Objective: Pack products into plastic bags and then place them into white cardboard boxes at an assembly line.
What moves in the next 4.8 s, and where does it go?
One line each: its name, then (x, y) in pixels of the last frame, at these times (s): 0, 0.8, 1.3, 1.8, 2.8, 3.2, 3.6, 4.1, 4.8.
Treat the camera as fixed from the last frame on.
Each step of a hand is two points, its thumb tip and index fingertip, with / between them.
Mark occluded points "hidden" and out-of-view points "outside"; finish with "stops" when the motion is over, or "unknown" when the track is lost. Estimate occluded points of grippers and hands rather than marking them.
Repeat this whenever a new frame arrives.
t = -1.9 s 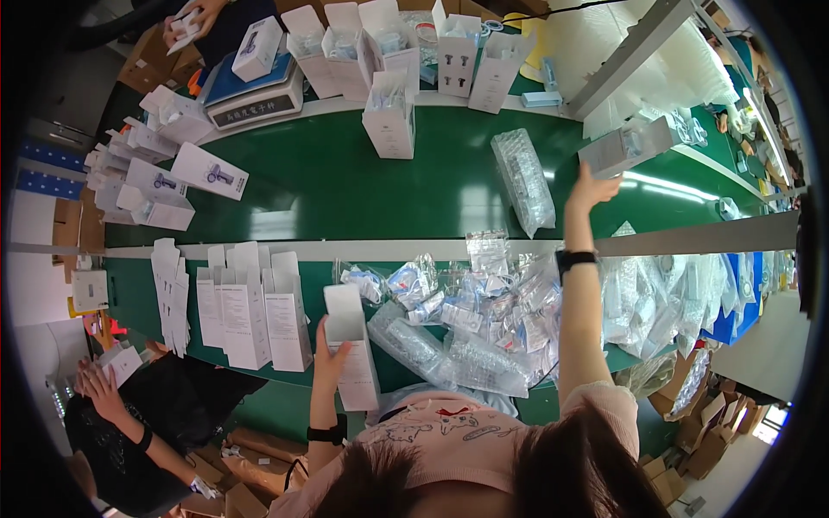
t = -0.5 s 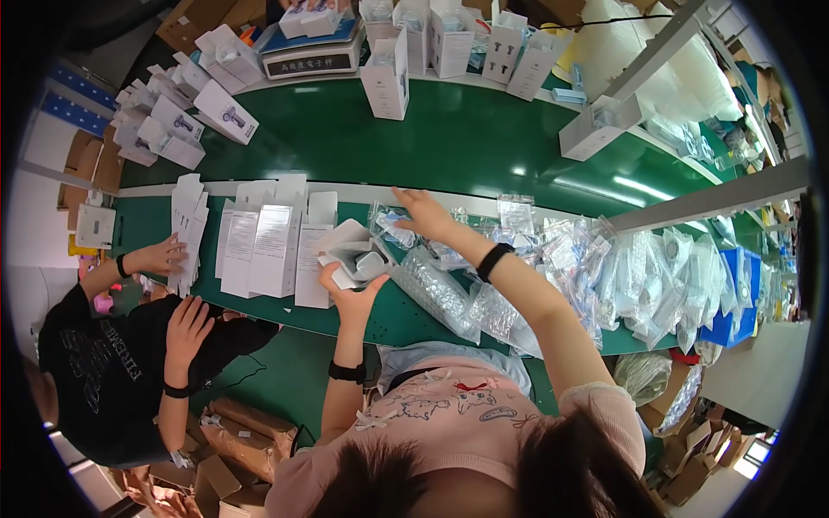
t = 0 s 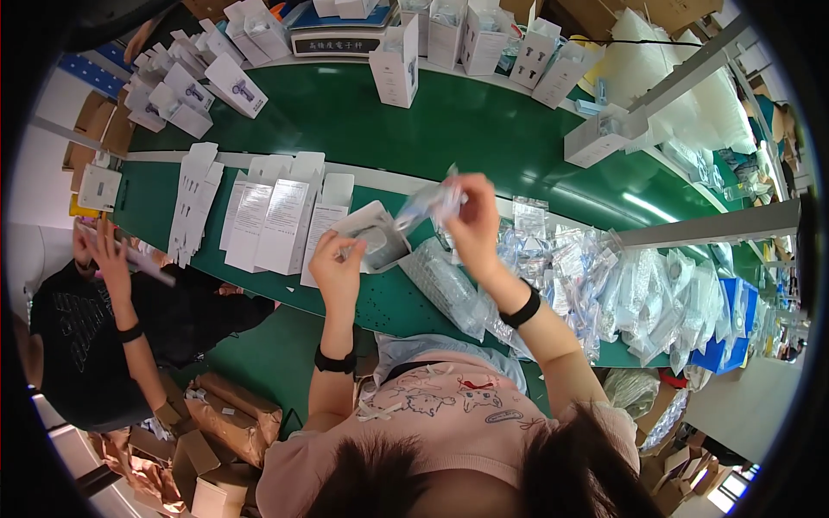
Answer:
white cardboard box: (372, 238) (493, 178) (666, 167) (651, 164) stops
white cardboard box: (326, 233) (326, 233) (352, 241) (375, 271) (420, 248) (436, 240) (437, 236) (424, 240) (665, 167)
white cardboard box: (288, 218) (288, 218) (288, 218) (288, 218) (288, 218) (288, 218) (288, 218) (288, 218) (330, 223)
bubble-wrapped product: (447, 285) (447, 285) (447, 285) (447, 285) (442, 221) (429, 247) (427, 239) hidden hidden
small plastic accessory bag: (430, 205) (459, 207) hidden hidden hidden hidden hidden hidden hidden
small plastic accessory bag: (528, 215) (528, 215) (528, 215) (528, 215) (528, 215) (536, 222) (490, 231) (414, 247) hidden
left hand: (362, 246)/(353, 247) (392, 217)/(381, 200) (354, 283)/(348, 239) (376, 264)/(355, 236) (444, 264)/(400, 241) (435, 266)/(405, 238) (415, 240)/(404, 239) (401, 238)/(393, 241) (339, 241)/(323, 198)
right hand: (432, 212)/(445, 183) (458, 232)/(467, 176) (662, 168)/(680, 180) (488, 236)/(487, 222) (447, 244)/(455, 219) (541, 224)/(545, 202) (497, 234)/(501, 219) (430, 285)/(426, 259) (642, 169)/(668, 180)

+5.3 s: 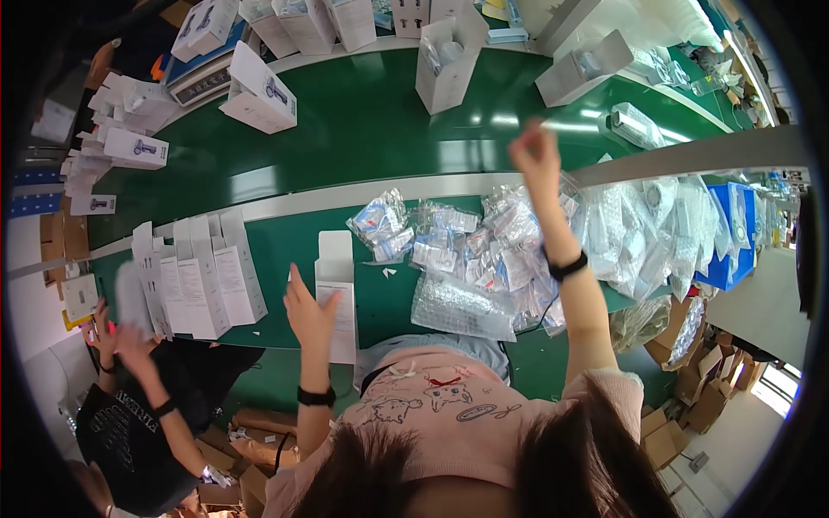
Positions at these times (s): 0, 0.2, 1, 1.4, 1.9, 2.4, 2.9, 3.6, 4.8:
white cardboard box: (335, 298) (342, 301) (374, 319) (376, 310) (367, 337) (352, 323) (363, 337) (384, 323) (597, 110)
white cardboard box: (238, 275) (238, 275) (238, 275) (238, 275) (238, 275) (238, 275) (238, 275) (238, 275) (358, 263)
bubble-wrapped product: (462, 307) (461, 306) (382, 274) (381, 284) (373, 287) hidden hidden hidden hidden
bubble-wrapped product: (636, 126) (636, 126) (636, 126) (636, 126) (636, 126) (636, 126) (636, 126) (636, 126) (519, 115)
small plastic accessory bag: hidden hidden hidden (550, 231) (518, 259) (369, 296) (408, 278) (396, 271) hidden
left hand: (339, 292)/(296, 268) (340, 289)/(311, 258) (396, 292)/(345, 278) (388, 306)/(345, 286) (363, 292)/(352, 289) (345, 285)/(345, 273) (373, 281)/(366, 279) (372, 281)/(359, 263) (366, 273)/(327, 237)
right hand: (513, 146)/(526, 127) (459, 302)/(455, 264) (402, 278)/(447, 241) (534, 249)/(544, 233) (525, 273)/(530, 261) (396, 312)/(372, 290) (431, 282)/(435, 273) (407, 306)/(406, 237) (503, 127)/(489, 90)

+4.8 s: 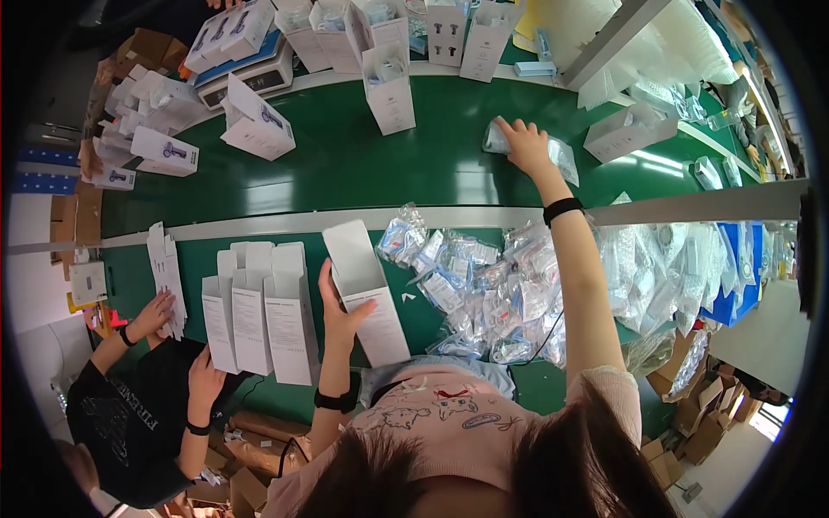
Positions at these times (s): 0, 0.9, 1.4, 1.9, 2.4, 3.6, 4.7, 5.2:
white cardboard box: (365, 291) (395, 317) (399, 340) (397, 338) (386, 352) (629, 129) (618, 189) (618, 189)
white cardboard box: (291, 324) (291, 324) (291, 324) (291, 324) (291, 324) (302, 309) (391, 300) (412, 290)
bubble-wrapped product: (531, 149) (411, 325) (398, 325) hidden hidden hidden hidden hidden
small plastic accessory bag: hidden hidden (550, 244) (412, 318) (403, 312) hidden hidden hidden
left hand: (374, 302)/(336, 264) (429, 311)/(375, 300) (403, 316)/(388, 306) (394, 295)/(385, 294) (386, 294)/(375, 294) (307, 320)/(282, 284) (394, 307)/(359, 265) (419, 308)/(385, 270)
right hand: (513, 159)/(501, 121) (417, 326)/(410, 296) (550, 256)/(564, 235) (427, 311)/(432, 318) (430, 324)/(420, 312) (602, 129)/(634, 129) (585, 277)/(593, 270) (591, 266)/(625, 237)

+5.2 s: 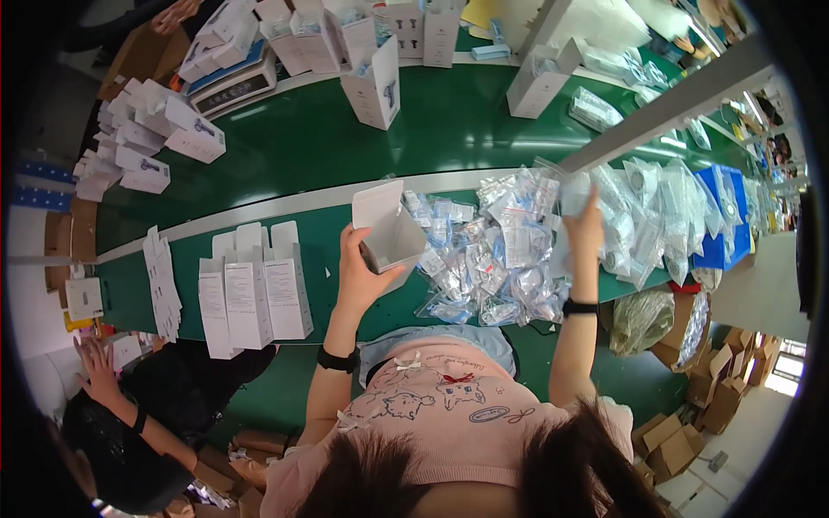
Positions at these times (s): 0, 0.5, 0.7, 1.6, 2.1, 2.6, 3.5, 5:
white cardboard box: (387, 233) (373, 255) (371, 246) (375, 255) (359, 250) (362, 252) (576, 55) (478, 70)
white cardboard box: (286, 287) (286, 287) (286, 287) (286, 287) (286, 287) (286, 287) (351, 274) hidden
bubble-wrapped product: (576, 201) (386, 218) (383, 249) (385, 251) hidden hidden hidden hidden
bubble-wrapped product: (595, 110) (595, 110) (595, 110) (595, 110) (595, 110) (595, 110) (595, 110) (386, 176)
small plastic accessory bag: hidden hidden hidden (468, 196) (376, 267) (377, 253) hidden hidden
left hand: (399, 268)/(362, 227) (409, 265)/(359, 250) (403, 274)/(352, 261) (369, 256)/(358, 255) (362, 252)/(355, 252) (364, 257)/(358, 254) (346, 282)/(313, 257) unknown
right hand: (568, 218)/(596, 184) (400, 242)/(409, 209) (438, 238)/(434, 211) (479, 180)/(488, 161) (398, 279)/(391, 271) (384, 289)/(387, 274) (553, 75)/(590, 72) (393, 191)/(406, 151)

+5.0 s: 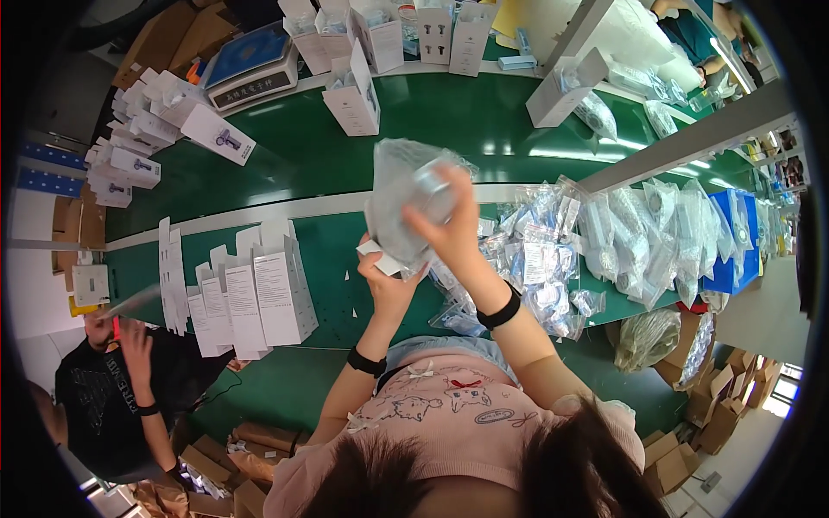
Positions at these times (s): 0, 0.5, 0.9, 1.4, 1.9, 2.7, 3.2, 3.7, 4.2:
white cardboard box: hidden (381, 258) (374, 270) (368, 261) (372, 268) (594, 84) (570, 95) stops
white cardboard box: (284, 287) (284, 287) (284, 287) (284, 287) (285, 283) (386, 280) (383, 268) (413, 253) (368, 252)
bubble-wrapped product: (412, 197) (385, 262) (369, 270) hidden hidden hidden hidden hidden hidden
bubble-wrapped product: (596, 114) (596, 114) (596, 114) (596, 114) (596, 114) (596, 114) (502, 92) (434, 187) (377, 256)
small plastic accessory bag: hidden (446, 175) (441, 184) (375, 272) (382, 273) hidden hidden hidden hidden
right hand: (414, 208)/(429, 168) (440, 180)/(446, 157) (448, 186)/(449, 167) (394, 300)/(386, 289) (397, 303)/(389, 233) (603, 99)/(640, 108) (501, 101)/(526, 72) (449, 184)/(478, 157) (406, 210)/(405, 190)

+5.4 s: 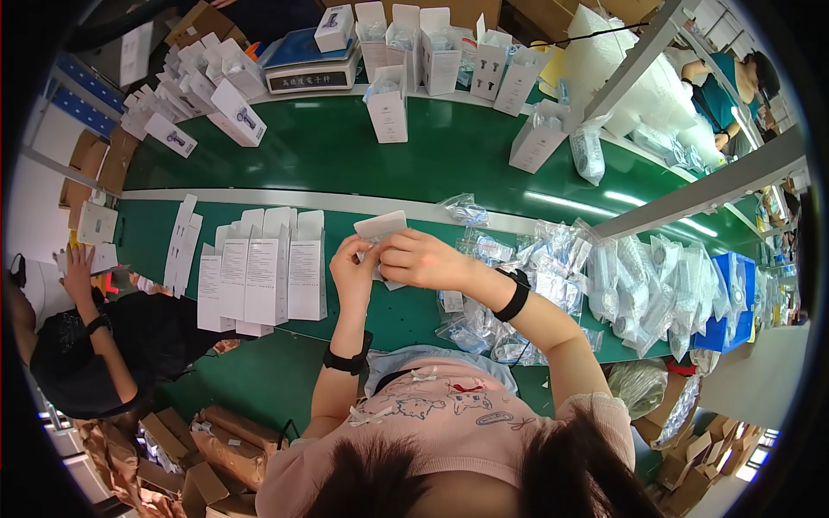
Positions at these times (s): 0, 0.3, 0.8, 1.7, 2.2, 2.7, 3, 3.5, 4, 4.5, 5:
white cardboard box: (383, 243) (373, 249) (511, 179) (598, 140) stops
white cardboard box: (307, 269) (307, 269) (307, 269) (382, 274) (425, 232) (411, 218) (416, 237) (397, 234) (394, 237) (414, 251) (598, 143)
bubble-wrapped product: (587, 153) (587, 153) (587, 153) (536, 115) (526, 158) (431, 218) (429, 235) hidden hidden hidden hidden
small plastic accessory bag: (462, 210) (462, 210) (462, 210) (462, 210) (462, 210) (461, 212) (460, 213) (400, 244) (400, 242) (417, 252) hidden
left hand: (376, 248)/(369, 249) (369, 252)/(363, 254) (372, 244)/(342, 209) (386, 273)/(365, 244) (429, 260)/(406, 217) (430, 251)/(393, 231) (422, 258)/(405, 236) (389, 238)/(382, 235) (388, 241)/(381, 241) (391, 242)/(382, 236) (311, 278)/(312, 243)
right hand: (400, 273)/(391, 269) (397, 286)/(394, 275) (493, 231)/(514, 196) (543, 116)/(556, 97) (525, 152)/(534, 134) (441, 220)/(446, 188) (467, 214)/(463, 194) (413, 247)/(414, 236) (410, 273)/(402, 261) (424, 276)/(435, 219) (585, 142)/(613, 145)

